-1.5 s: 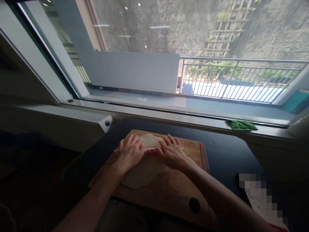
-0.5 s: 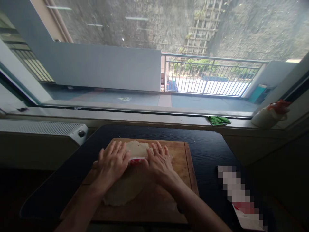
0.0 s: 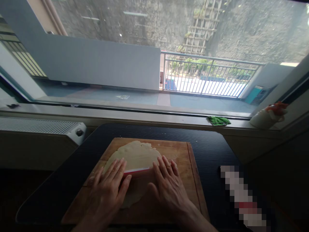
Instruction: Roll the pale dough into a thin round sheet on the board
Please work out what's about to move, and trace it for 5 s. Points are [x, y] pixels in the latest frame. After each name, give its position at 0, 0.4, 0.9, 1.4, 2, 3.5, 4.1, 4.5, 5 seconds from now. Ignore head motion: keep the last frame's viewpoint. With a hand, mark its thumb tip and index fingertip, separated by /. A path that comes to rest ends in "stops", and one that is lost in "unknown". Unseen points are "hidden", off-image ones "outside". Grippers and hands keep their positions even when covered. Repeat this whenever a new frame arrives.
wooden rolling pin with red label: [134, 173] [139, 158] [132, 182] [139, 161] [159, 171] [154, 165] [154, 177] stops
pale dough sheet: [132, 171] [136, 175] [130, 173] [133, 174] [152, 169] [154, 168] [152, 167] stops
left hand: [129, 179]/[129, 162] [135, 146]/[133, 138] [121, 194]/[125, 173] [135, 139]/[127, 140] [172, 136]/[168, 136] [152, 149]/[150, 145] [154, 170]/[153, 161] stops
right hand: [151, 185]/[154, 163] [148, 147]/[153, 142] [147, 204]/[150, 178] [150, 155]/[154, 159] [169, 164]/[170, 169] [168, 150]/[171, 142] [224, 169]/[218, 156] [235, 178]/[228, 166] [268, 218]/[257, 208]

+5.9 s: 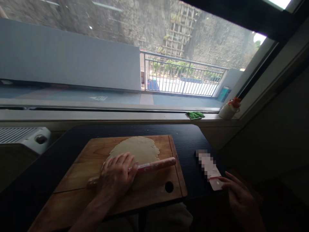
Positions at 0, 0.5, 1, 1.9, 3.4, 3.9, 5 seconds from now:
wooden rolling pin with red label: [135, 170] [133, 169] [130, 168] [132, 168] [132, 156] [126, 173] [116, 162]
pale dough sheet: [134, 161] [134, 162] [135, 163] [133, 162] [134, 163] [130, 164] [128, 165]
left hand: [137, 164]/[135, 158] [132, 163]/[130, 155] [124, 158]/[126, 151] [122, 161]/[126, 153] [125, 143]/[122, 138] [111, 189]/[117, 171] [97, 180]/[98, 167]
right hand: [228, 188]/[222, 186] [149, 153]/[146, 152] [147, 156]/[145, 149] [142, 162]/[142, 154] [141, 140]/[145, 138] [142, 163]/[141, 158] [115, 139]/[117, 132]

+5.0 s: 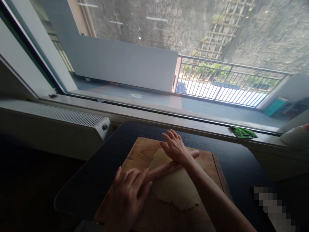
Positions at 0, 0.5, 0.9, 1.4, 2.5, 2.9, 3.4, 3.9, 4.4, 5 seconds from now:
wooden rolling pin with red label: [163, 169] [164, 167] [167, 180] [171, 161] [177, 176] [175, 163] [175, 164] [173, 169] [172, 171] [179, 175]
pale dough sheet: [175, 177] [174, 176] [174, 174] [174, 181] [174, 181] [172, 184] [173, 184] [169, 185] [171, 181] [172, 183]
left hand: [148, 183]/[150, 170] [146, 182]/[146, 168] [144, 186]/[150, 172] [147, 162]/[141, 150] [150, 170]/[151, 160] [161, 151]/[161, 153] [164, 148]/[160, 142] [164, 149]/[160, 142] [165, 146]/[163, 139] [176, 143]/[173, 138]
right hand: [162, 144]/[163, 135] [164, 139]/[165, 136] [174, 169]/[175, 155] [176, 154]/[176, 157] [186, 185]/[187, 182] [180, 143]/[181, 141] [181, 148]/[181, 141] [186, 177]/[183, 169] [187, 199]/[180, 180] [196, 212]/[191, 189]

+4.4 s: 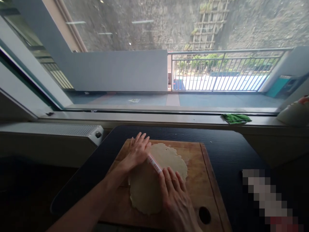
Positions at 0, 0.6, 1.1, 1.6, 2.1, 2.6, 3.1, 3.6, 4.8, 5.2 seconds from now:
wooden rolling pin with red label: [156, 167] [163, 169] [173, 160] [168, 166] [165, 171] [173, 161] [162, 169] [154, 177] [164, 171] [169, 173]
pale dough sheet: [155, 177] [157, 178] [157, 178] [157, 179] [158, 177] [158, 179] [158, 180] [157, 183] [157, 182] [159, 179]
left hand: [150, 144]/[150, 138] [161, 139]/[160, 135] [181, 130]/[178, 129] [169, 138]/[167, 134] [159, 145]/[160, 141] [175, 134]/[172, 131] [147, 155]/[148, 147] [133, 181]/[135, 164] [163, 143]/[163, 139] [174, 139]/[172, 134]
right hand: [167, 191]/[160, 174] [175, 201]/[169, 181] [187, 195]/[184, 174] [183, 195]/[179, 177] [182, 203]/[175, 183] [191, 186]/[185, 169] [189, 188]/[179, 172] [191, 198]/[181, 180] [178, 197]/[171, 179] [181, 205]/[179, 186]

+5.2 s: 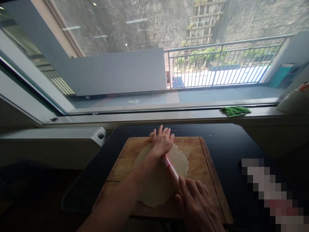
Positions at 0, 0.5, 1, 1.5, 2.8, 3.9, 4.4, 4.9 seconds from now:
wooden rolling pin with red label: [169, 166] [163, 170] [172, 162] [185, 160] [175, 163] [161, 163] [167, 171] [161, 166]
pale dough sheet: [159, 172] [161, 172] [159, 173] [159, 172] [159, 176] [156, 172] [153, 172] [153, 173]
left hand: [173, 134]/[171, 130] [157, 142]/[158, 137] [174, 137]/[176, 133] [193, 137]/[191, 134] [186, 149]/[188, 137] [154, 187]/[155, 170] [150, 183]/[156, 170] [146, 175]/[150, 164]
right hand: [181, 194]/[178, 177] [174, 196]/[171, 179] [189, 185]/[181, 169] [193, 184]/[191, 170] [214, 197]/[210, 181] [162, 142]/[164, 136] [188, 179]/[185, 158] [166, 155]/[167, 145]

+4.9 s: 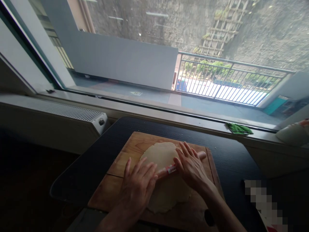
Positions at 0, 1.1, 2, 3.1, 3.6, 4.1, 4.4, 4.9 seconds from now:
wooden rolling pin with red label: [170, 169] [167, 164] [169, 164] [171, 167] [170, 162] [170, 163] [165, 159] [168, 173]
pale dough sheet: [165, 176] [165, 175] [164, 175] [160, 172] [156, 172] [156, 170] [152, 172] [149, 176]
left hand: [154, 176]/[159, 165] [156, 168]/[159, 163] [153, 169]/[158, 163] [163, 142]/[159, 143] [167, 141]/[163, 142] [164, 143]/[161, 142] [163, 145]/[161, 145] [160, 146]/[159, 147]
right hand: [176, 159]/[176, 148] [170, 148]/[173, 141] [169, 151]/[171, 145] [172, 148]/[172, 146] [173, 148]/[178, 139] [172, 150]/[177, 139] [168, 151]/[172, 141] [169, 159]/[171, 148]

